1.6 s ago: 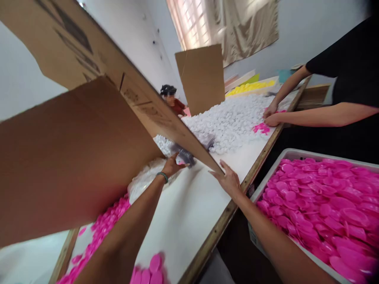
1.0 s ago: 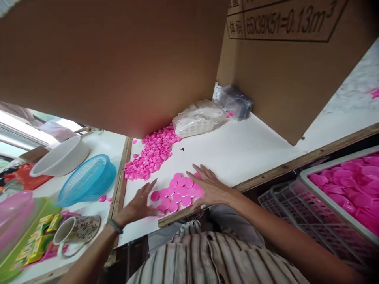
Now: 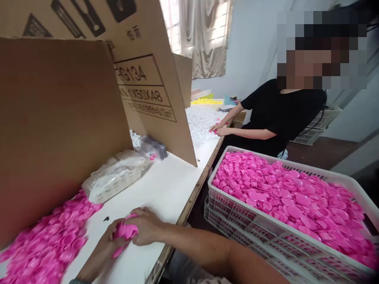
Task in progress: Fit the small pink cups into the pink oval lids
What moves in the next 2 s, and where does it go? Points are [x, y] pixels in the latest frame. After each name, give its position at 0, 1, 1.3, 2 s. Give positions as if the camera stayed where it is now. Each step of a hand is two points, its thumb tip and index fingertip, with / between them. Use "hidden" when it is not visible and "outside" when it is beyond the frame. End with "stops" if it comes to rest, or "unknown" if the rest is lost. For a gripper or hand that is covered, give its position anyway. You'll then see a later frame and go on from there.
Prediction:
handful of pink oval lids: [126, 232] [268, 197] [256, 197] hidden
left hand: [130, 235]/[129, 221] [272, 207]/[266, 183] [262, 210]/[257, 191] outside
right hand: [131, 241]/[122, 228] [278, 191]/[278, 183] [261, 192]/[261, 182] outside/[101, 267]

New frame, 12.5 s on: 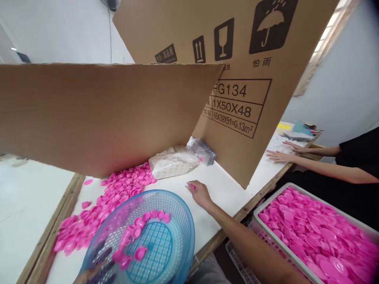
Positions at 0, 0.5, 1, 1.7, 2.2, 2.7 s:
round blue plastic basket: [180, 238] [169, 223] [179, 218] [179, 218] [179, 218] [177, 223]
right hand: [187, 187]/[185, 186] [202, 159]/[198, 158] [198, 166]/[199, 166] [219, 206]/[217, 206] unknown

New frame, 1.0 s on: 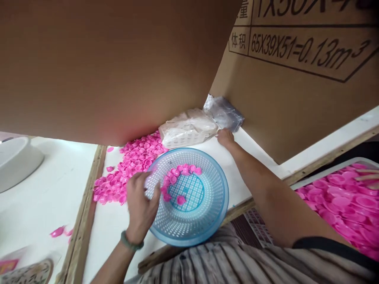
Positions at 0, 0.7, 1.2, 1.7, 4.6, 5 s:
round blue plastic basket: [187, 196] [187, 196] [187, 196] [183, 204] [177, 187] [177, 187]
left hand: [161, 182]/[153, 170] [237, 173]/[226, 170] unknown
right hand: [217, 135]/[218, 134] [239, 183]/[237, 182] unknown

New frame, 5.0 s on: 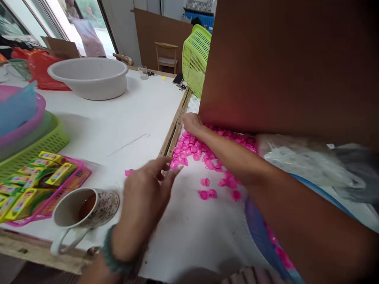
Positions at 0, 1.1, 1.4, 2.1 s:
pink oval lid: hidden [184, 209] [183, 207] outside
left hand: [174, 169]/[168, 159] [179, 225]/[175, 204] [179, 226]/[171, 202] unknown
right hand: [186, 128]/[183, 128] [185, 217]/[186, 222] [187, 221]/[186, 225] unknown

